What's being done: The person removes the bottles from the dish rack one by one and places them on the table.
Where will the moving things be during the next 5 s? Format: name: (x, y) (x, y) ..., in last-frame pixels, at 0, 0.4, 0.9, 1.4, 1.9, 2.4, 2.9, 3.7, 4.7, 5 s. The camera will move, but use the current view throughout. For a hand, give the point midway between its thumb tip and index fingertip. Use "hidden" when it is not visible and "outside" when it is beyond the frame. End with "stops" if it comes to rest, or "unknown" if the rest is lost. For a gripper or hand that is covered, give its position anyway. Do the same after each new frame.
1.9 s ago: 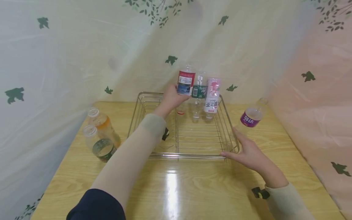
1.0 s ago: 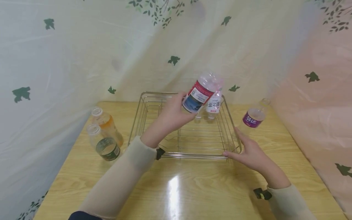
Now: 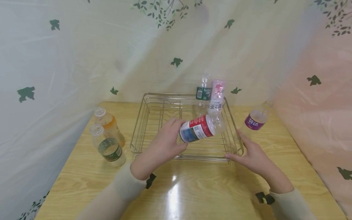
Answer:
clear bottle with red and blue label: (193, 131) (191, 133) (193, 134) (197, 136) (203, 141) (204, 143) (210, 143) (225, 138) (264, 136) (265, 138)
left hand: (188, 135) (185, 135) (185, 136) (187, 136) (195, 140) (198, 141) (193, 136) (155, 136) (144, 142) (143, 143)
right hand: (233, 141) (233, 140) (229, 140) (223, 139) (211, 143) (212, 145) (217, 146) (228, 141) (259, 140) (258, 142)

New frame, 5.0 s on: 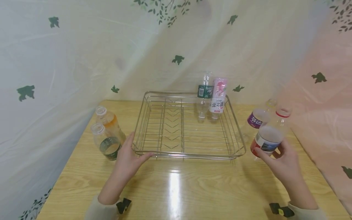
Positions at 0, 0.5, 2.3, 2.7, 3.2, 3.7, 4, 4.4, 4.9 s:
clear bottle with red and blue label: (269, 137) (263, 143) (259, 143) (254, 146) stops
right hand: (261, 142) (256, 147) (269, 135) (276, 132) (278, 126) (280, 122) (280, 120) (273, 119) (252, 118)

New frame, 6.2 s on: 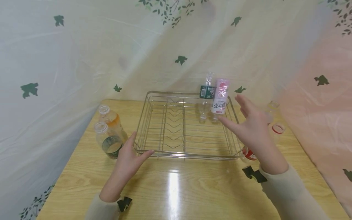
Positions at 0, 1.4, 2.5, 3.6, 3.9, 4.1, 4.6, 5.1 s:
clear bottle with green label: (207, 96) (207, 96) (206, 96) (203, 93) (202, 91) (201, 91) (197, 89) (196, 91)
right hand: (227, 106) (207, 101) (202, 104) (201, 104) (200, 102) stops

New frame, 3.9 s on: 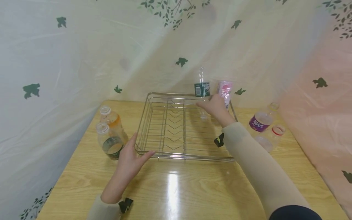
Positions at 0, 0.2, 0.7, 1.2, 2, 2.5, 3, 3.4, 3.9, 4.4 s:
clear bottle with green label: (202, 93) (202, 92) (197, 91) (197, 92) (199, 103) (200, 112) (201, 122) (201, 131) (198, 145) (192, 160)
right hand: (201, 104) (201, 103) (199, 101) (199, 103) (204, 113) (207, 121) (209, 129) (210, 136) (210, 147) (204, 161)

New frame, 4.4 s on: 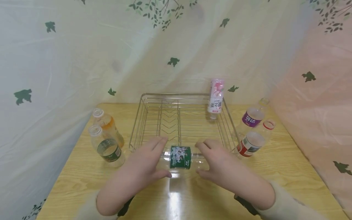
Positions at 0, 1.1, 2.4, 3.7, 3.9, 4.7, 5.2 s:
clear bottle with green label: (183, 158) (171, 162) (130, 168) (128, 167) stops
left hand: (169, 155) (166, 164) (137, 170) (129, 167) (126, 163) (119, 143) (130, 135)
right hand: (197, 158) (202, 149) (230, 141) stops

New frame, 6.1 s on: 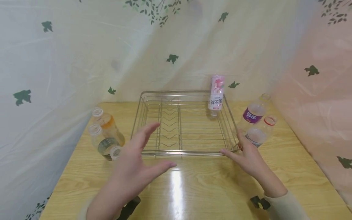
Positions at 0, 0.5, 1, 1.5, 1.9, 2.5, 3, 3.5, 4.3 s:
left hand: (168, 142) (180, 135) (190, 130) (197, 119) (200, 111) (211, 102) (211, 99) (212, 97) (214, 104)

